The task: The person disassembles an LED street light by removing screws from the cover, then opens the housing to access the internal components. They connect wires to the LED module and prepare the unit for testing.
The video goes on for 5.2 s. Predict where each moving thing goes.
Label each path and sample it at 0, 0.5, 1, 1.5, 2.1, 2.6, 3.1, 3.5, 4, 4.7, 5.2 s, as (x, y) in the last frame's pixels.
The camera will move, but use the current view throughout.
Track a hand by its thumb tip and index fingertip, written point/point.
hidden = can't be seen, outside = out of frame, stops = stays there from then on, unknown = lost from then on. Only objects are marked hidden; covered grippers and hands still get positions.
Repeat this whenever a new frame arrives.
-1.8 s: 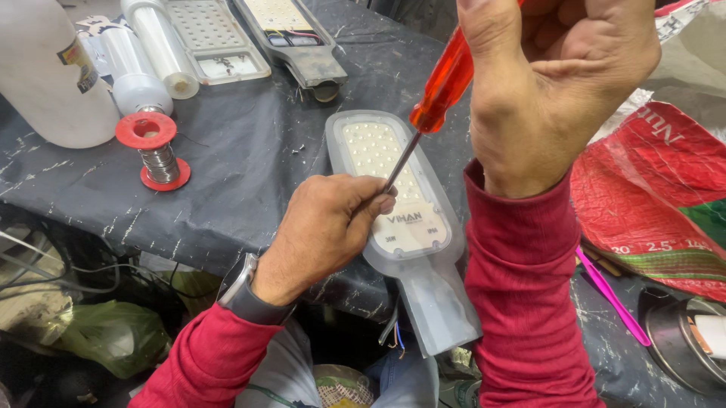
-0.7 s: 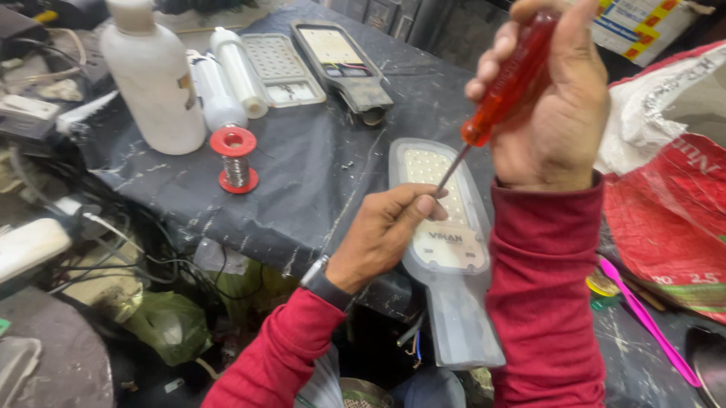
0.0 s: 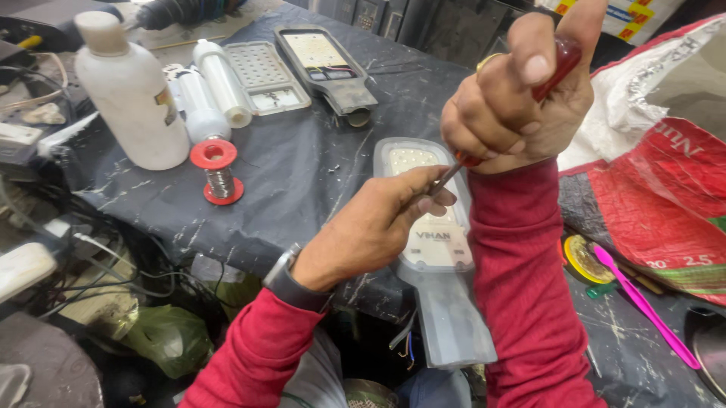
red-handled screwdriver: (472, 154) (463, 136) (460, 133) (472, 131) (448, 129) (587, 109) (591, 137) (570, 142) (552, 138) (559, 139) (552, 145)
left hand: (428, 203)/(448, 177) (432, 188)/(433, 179) (433, 201)/(432, 191) (429, 207)/(397, 165) (426, 222)/(411, 163) (415, 225)/(393, 220) (415, 226)/(397, 218) (397, 223)/(391, 220) (389, 219)/(371, 231) (325, 143)/(309, 142) (506, 227)/(498, 208)
right hand: (608, 2)/(518, 51) (598, 17)/(497, 46) (512, 108)/(431, 116) (429, 176)/(437, 127) (422, 189)/(423, 157) (517, 145)/(523, 127) (541, 170)/(544, 157) (518, 178)/(525, 171) (498, 177)/(500, 178) (507, 180)/(508, 182) (502, 192)/(509, 192)

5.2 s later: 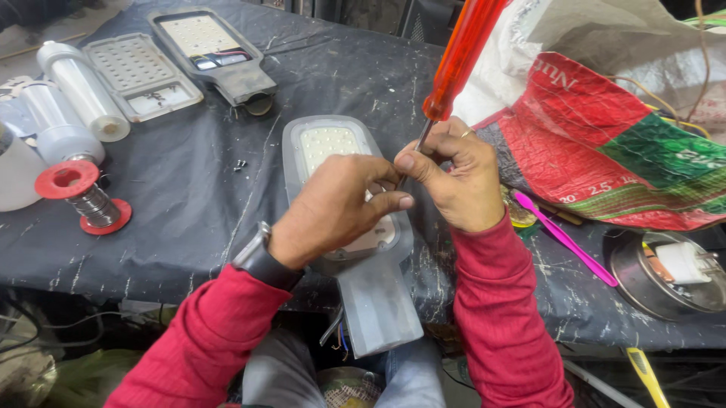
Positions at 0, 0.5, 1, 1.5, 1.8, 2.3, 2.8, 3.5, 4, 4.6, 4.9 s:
red-handled screwdriver: (439, 105) (440, 122) (451, 110) (447, 114) (425, 111) (424, 103) (433, 110) (495, 75) (485, 71) (336, 66) (314, 72)
left hand: (406, 195)/(399, 178) (412, 194)/(404, 193) (408, 187)/(411, 178) (414, 189)/(414, 174) (410, 181)/(403, 178) (423, 190)/(391, 115) (416, 194)/(386, 115) (381, 208)/(374, 211) (304, 151)/(288, 177) (248, 139)/(238, 144) (271, 156)/(271, 156)
right hand: (401, 161)/(410, 160) outside/(485, 38) (561, 2)/(496, 31) outside/(473, 45) (502, 61)/(403, 91) (412, 148)/(408, 124) (405, 156)/(404, 129) (455, 111)/(458, 92) (446, 105)/(449, 89) (307, 106)/(319, 97) (288, 114)/(298, 99)

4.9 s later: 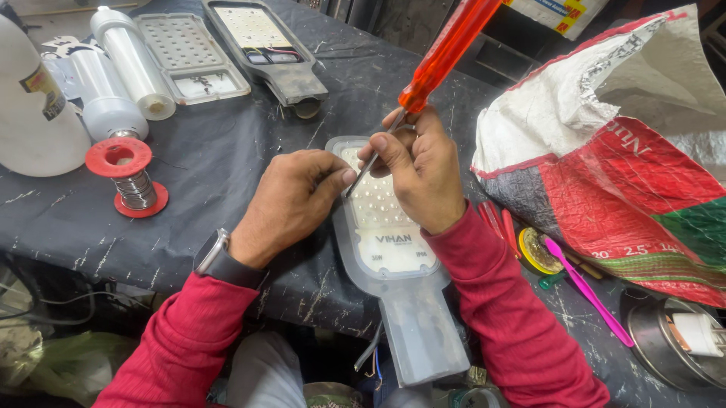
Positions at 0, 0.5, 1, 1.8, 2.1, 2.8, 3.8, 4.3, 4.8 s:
red-handled screwdriver: (414, 99) (375, 82) (395, 108) (391, 93) (392, 80) (400, 82) (482, 98) (473, 97) (472, 97)
left hand: (352, 174)/(347, 172) (358, 171)/(356, 172) (371, 174)/(363, 161) (390, 167)/(368, 158) (376, 167)/(369, 159) (368, 192)/(353, 182) (357, 203)/(335, 196) (346, 182)/(322, 185) (269, 151)/(248, 162)
right hand: (379, 135)/(389, 121) outside outside/(424, 45) (369, 127)/(373, 120) (378, 115)/(368, 100) (376, 122)/(373, 103) (450, 126)/(453, 123) (443, 127)/(445, 124) (441, 129)/(445, 125)

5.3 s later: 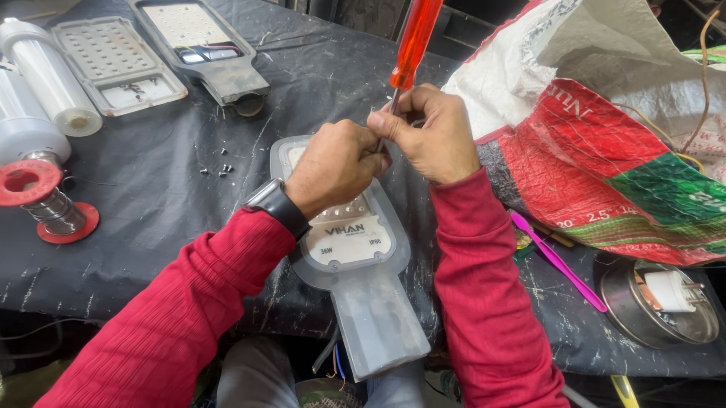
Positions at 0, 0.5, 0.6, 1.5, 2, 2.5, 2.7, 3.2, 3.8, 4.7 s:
red-handled screwdriver: (403, 78) (417, 74) (412, 86) (402, 78) (416, 83) (408, 76) (404, 77) (398, 76) (405, 67) (468, 56)
left hand: (385, 160)/(379, 159) (398, 152)/(390, 153) (401, 146)/(399, 143) (397, 146)/(384, 154) (398, 150)/(392, 150) (397, 143)/(401, 142) (395, 147)/(396, 147) (395, 153)/(383, 117) (381, 183)/(368, 156) (234, 122)/(211, 132)
right hand: (370, 112)/(386, 106) outside/(453, 22) outside/(459, 27) outside/(423, 1) outside/(433, 14) outside/(412, 9) outside/(389, 32) (381, 100)/(396, 81) (391, 104)/(388, 89) (437, 89)/(441, 76)

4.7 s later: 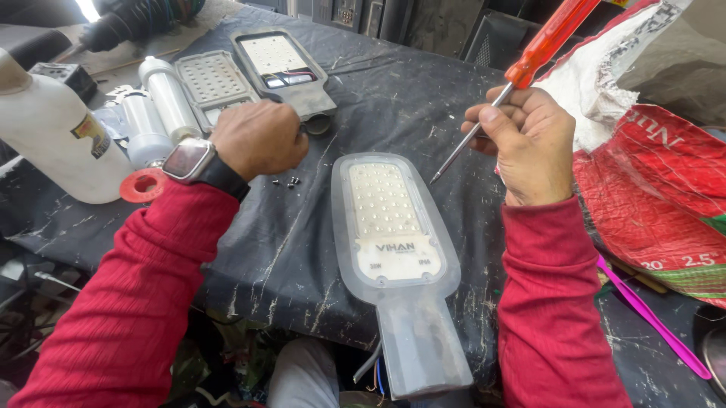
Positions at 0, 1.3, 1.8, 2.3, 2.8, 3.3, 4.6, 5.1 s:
red-handled screwdriver: (521, 74) (432, 78) (433, 80) (437, 78) (426, 74) (441, 71) (498, 44) (488, 51)
left hand: (294, 138)/(274, 146) (415, 151)/(410, 152) (417, 129)/(420, 126) (424, 134)/(412, 129) (422, 141)/(416, 140) (422, 147)/(410, 109) (387, 170)/(386, 172) (364, 131)/(340, 154)
right hand: (487, 107)/(491, 94) (430, 30)/(447, 5) outside outside/(449, 4) outside/(420, 36) (416, 94)/(432, 65) (465, 79)/(467, 66) (449, 85)/(454, 73)

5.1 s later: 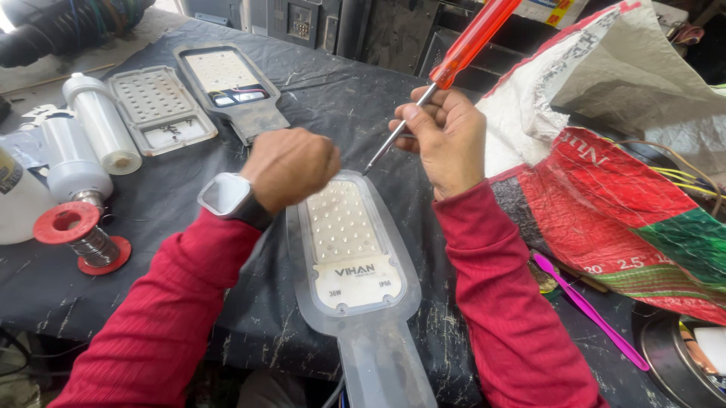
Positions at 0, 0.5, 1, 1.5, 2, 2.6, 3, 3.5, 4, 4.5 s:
red-handled screwdriver: (444, 76) (344, 103) (324, 102) (291, 75) (286, 108) (281, 96) (293, 94) (306, 100) (314, 87) (370, 78)
left hand: (326, 154)/(303, 178) (247, 176)/(229, 178) (294, 181)/(296, 175) (298, 176)/(297, 180) (298, 178)/(294, 174) (300, 153)/(306, 150) (302, 166)/(296, 160) (313, 176)/(288, 152) (303, 192)/(290, 174) (286, 195)/(276, 196)
right hand: (408, 109)/(413, 97) (316, 136)/(323, 123) (301, 137)/(308, 125) (275, 71)/(298, 39) outside/(279, 14) outside/(268, 3) outside/(263, 39) (285, 135)/(290, 115) (301, 124)/(301, 106) (349, 108)/(352, 97)

